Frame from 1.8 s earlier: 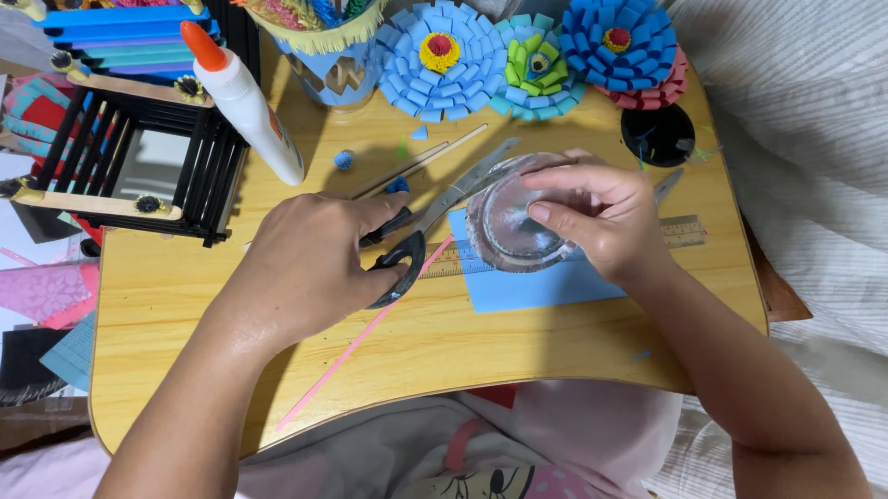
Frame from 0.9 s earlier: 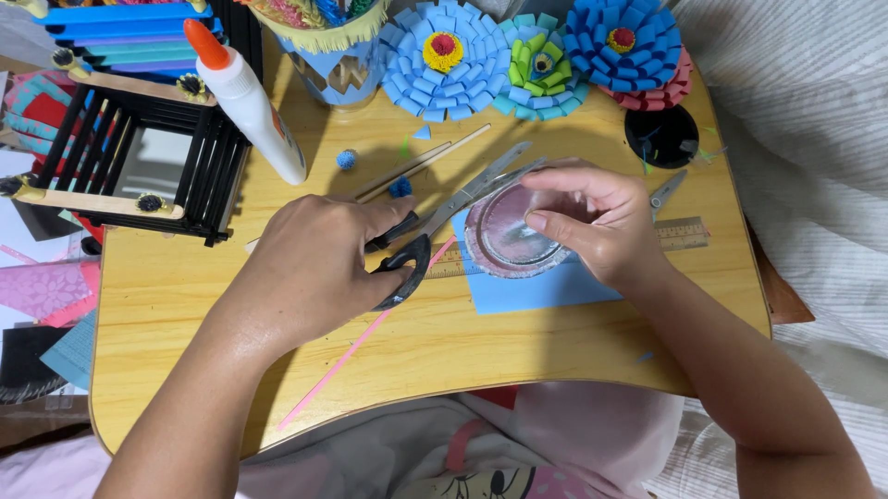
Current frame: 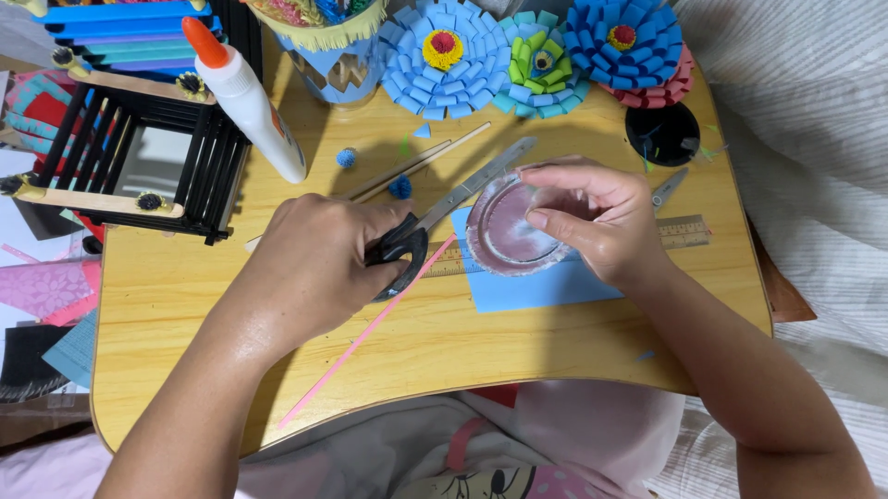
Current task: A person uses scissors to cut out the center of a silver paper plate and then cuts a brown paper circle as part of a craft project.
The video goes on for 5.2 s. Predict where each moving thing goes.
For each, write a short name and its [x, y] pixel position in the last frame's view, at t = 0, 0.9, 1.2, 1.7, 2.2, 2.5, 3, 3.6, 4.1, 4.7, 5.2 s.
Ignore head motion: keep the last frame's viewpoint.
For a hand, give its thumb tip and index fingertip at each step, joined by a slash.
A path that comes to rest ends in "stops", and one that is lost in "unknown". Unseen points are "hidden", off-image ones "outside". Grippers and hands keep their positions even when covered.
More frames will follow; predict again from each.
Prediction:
small round silver paper plate: [522, 220] [530, 188] [526, 193] [518, 210] [520, 214] [520, 213] [519, 214] [517, 216] [519, 215] [519, 228] [520, 229]
left hand: [388, 267]/[398, 215] [390, 266]/[393, 197] [387, 264]/[389, 202] [394, 269]/[391, 203] [393, 271]/[396, 206] [397, 267]/[398, 191] [395, 277]/[393, 205] [394, 272]/[394, 202] [394, 270]/[397, 207] [396, 276]/[398, 210] [393, 275]/[402, 213]
right hand: [535, 224]/[525, 185] [552, 197]/[544, 156] [545, 205]/[540, 160] [542, 221]/[526, 176] [542, 223]/[527, 183] [543, 223]/[524, 195] [542, 220]/[528, 185] [542, 224]/[526, 187] [546, 223]/[530, 187] [544, 231]/[524, 199] [545, 230]/[525, 202]

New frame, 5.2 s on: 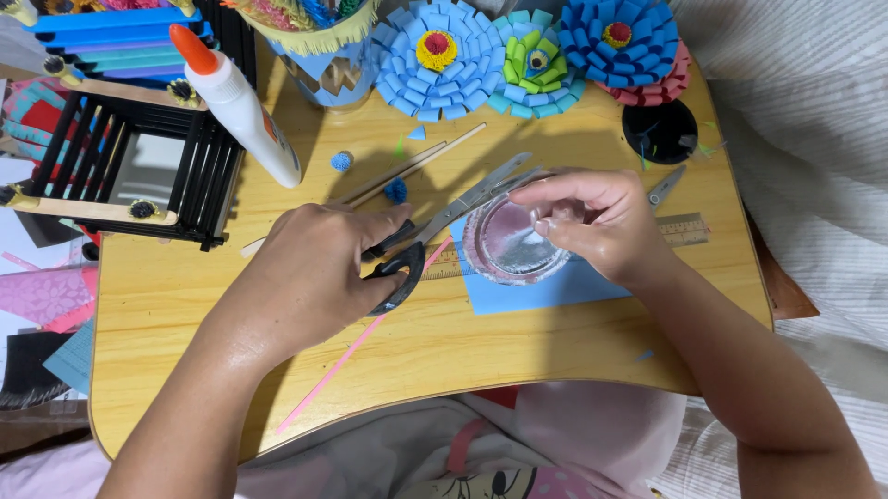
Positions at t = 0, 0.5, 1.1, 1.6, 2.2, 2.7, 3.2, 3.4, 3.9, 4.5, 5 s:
black-handled scissors: [436, 225] [438, 219] [439, 225] [438, 225] [440, 227] [442, 227] [444, 228] [438, 215] [434, 205] [437, 207] [440, 210]
small round silver paper plate: [518, 230] [514, 240] [518, 231] [514, 232] [513, 234] [515, 234] [514, 238] [513, 218] [513, 204] [517, 206] [515, 213]
left hand: [389, 279]/[397, 216] [398, 274]/[399, 212] [390, 290]/[395, 215] [390, 290]/[393, 216] [398, 285]/[397, 218] [397, 282]/[400, 219] [399, 283]/[404, 220] [397, 275]/[401, 208] [400, 267]/[399, 197] stops
right hand: [542, 231]/[522, 203] [536, 244]/[514, 219] [542, 233]/[521, 208] [541, 236]/[518, 210] [540, 239]/[515, 216] [540, 238]/[516, 214] [540, 242]/[513, 219] [539, 225]/[524, 201] [532, 230]/[519, 187] [533, 234]/[517, 193] [533, 237]/[515, 198]

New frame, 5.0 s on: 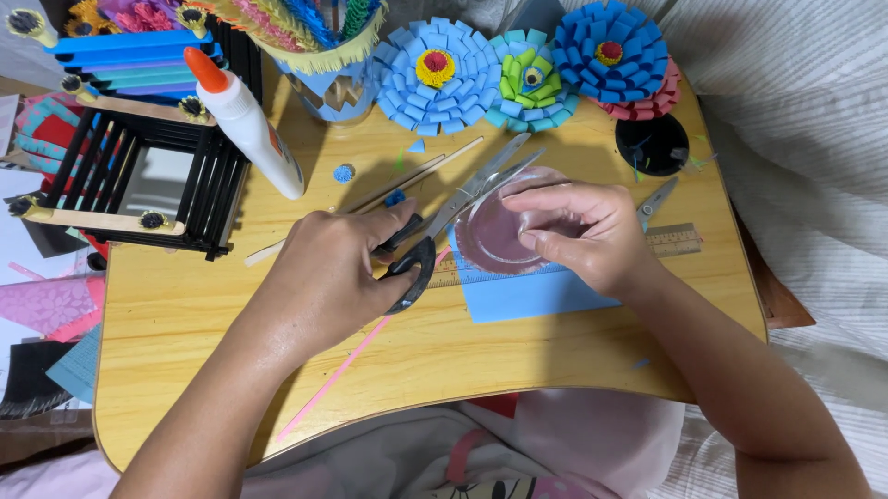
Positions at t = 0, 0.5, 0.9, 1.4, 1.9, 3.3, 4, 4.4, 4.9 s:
black-handled scissors: [440, 219] [443, 224] [442, 227] [418, 167] [435, 175] [410, 174] [425, 260] [450, 289] [420, 241]
small round silver paper plate: [512, 222] [510, 228] [509, 232] [530, 188] [487, 244] [528, 156] [552, 142] [538, 148] [530, 154]
left hand: [405, 277]/[404, 210] [403, 281]/[405, 216] [400, 284]/[406, 222] [416, 240]/[411, 193] [449, 244]/[430, 199] [378, 243]/[393, 205] [380, 289]/[386, 240] [407, 313]/[418, 263] [369, 285]/[383, 226]
right hand: [530, 246]/[512, 207] [531, 248]/[509, 220] [537, 256]/[507, 228] [565, 209]/[534, 164] [509, 263]/[499, 235] [604, 151]/[539, 127] [571, 176]/[589, 87] [552, 183]/[604, 74] [547, 189]/[588, 78]

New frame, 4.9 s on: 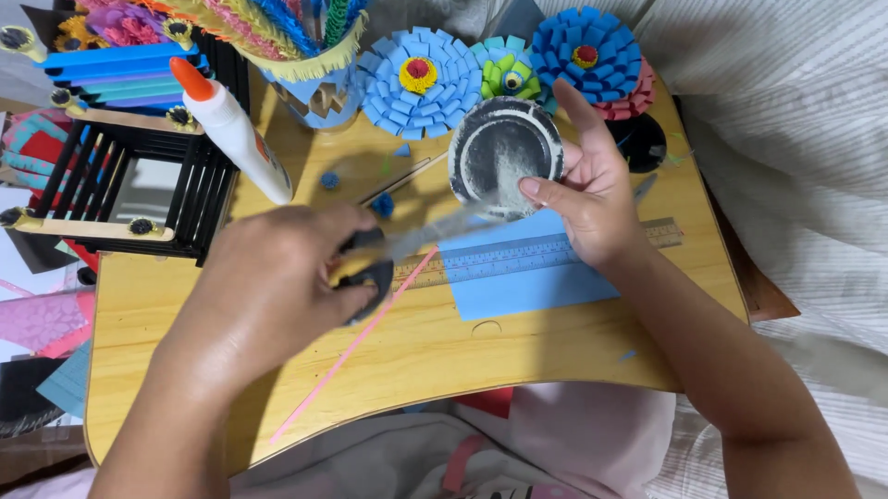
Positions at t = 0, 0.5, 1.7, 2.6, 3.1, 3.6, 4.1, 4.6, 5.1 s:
black-handled scissors: [402, 245] [382, 157] [375, 160] [369, 149] [371, 150] [378, 160] [392, 174] [398, 188] [404, 194]
small round silver paper plate: [506, 158] [454, 234] [472, 209] [451, 230] [451, 230] [453, 227] [488, 191] stops
left hand: [353, 289]/[366, 232] [382, 221]/[370, 181] [386, 218]/[374, 181] [377, 213]/[364, 180] [367, 219]/[355, 194] [366, 223]/[358, 195] [360, 240]/[358, 179] [360, 251]/[369, 191] [365, 254]/[373, 183]
right hand: [526, 192]/[561, 85] [487, 255]/[500, 135] [501, 236]/[510, 142] [502, 215]/[515, 123] [532, 179]/[530, 131] [479, 265]/[466, 188] [511, 223]/[497, 178] [517, 220]/[501, 168] [517, 223]/[504, 169]

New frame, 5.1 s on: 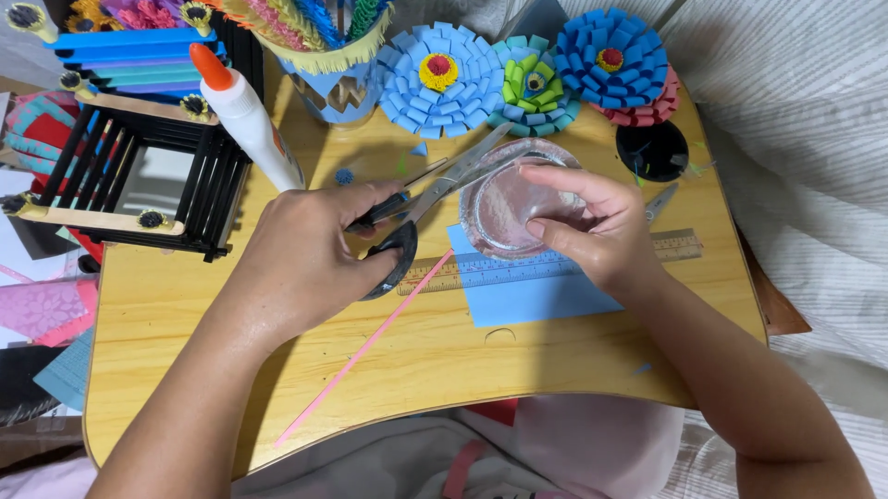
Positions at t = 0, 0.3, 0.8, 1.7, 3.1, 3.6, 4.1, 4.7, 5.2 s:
black-handled scissors: [426, 201] [427, 200] [429, 201] [431, 205] [434, 215] [437, 220] [439, 226] [440, 233] [440, 239]
small round silver paper plate: [520, 198] [516, 202] [513, 203] [513, 210] [507, 225] [506, 231] [505, 238] [505, 246] [504, 254]
left hand: [384, 262]/[394, 189] [385, 261]/[395, 190] [387, 261]/[397, 191] [389, 262]/[394, 196] [393, 266]/[399, 205] [394, 272]/[402, 212] [394, 275]/[402, 214] [395, 279]/[402, 216] [394, 283]/[403, 219]
right hand: [538, 234]/[527, 178] [535, 238]/[524, 183] [533, 236]/[523, 184] [531, 239]/[520, 189] [531, 249]/[512, 208] [535, 255]/[508, 216] [542, 260]/[507, 227] [539, 266]/[504, 237] [538, 268]/[504, 247]

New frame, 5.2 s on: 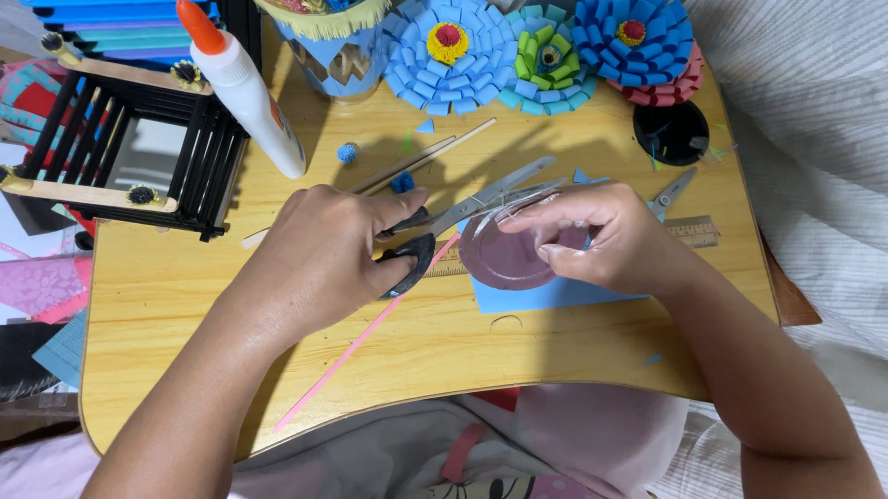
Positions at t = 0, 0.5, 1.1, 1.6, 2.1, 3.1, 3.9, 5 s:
black-handled scissors: [447, 220] [444, 219] [422, 160] [423, 153] [419, 154] [450, 267] [412, 193] [423, 195]
small round silver paper plate: [516, 238] [518, 240] [552, 163] [557, 148] [553, 130] [540, 135] [504, 206] [503, 211]
left hand: [397, 267]/[408, 199] [391, 264]/[408, 203] [394, 223]/[399, 188] [391, 223]/[402, 188] [389, 219]/[398, 190] [387, 303]/[425, 248] [353, 255]/[365, 177] [369, 252]/[381, 182]
right hand: [549, 254]/[514, 230] [549, 253]/[515, 235] [587, 178]/[562, 133] [580, 161]/[583, 146] [563, 177]/[566, 146] [555, 182]/[554, 148] [530, 228]/[522, 208] [530, 235]/[521, 199]

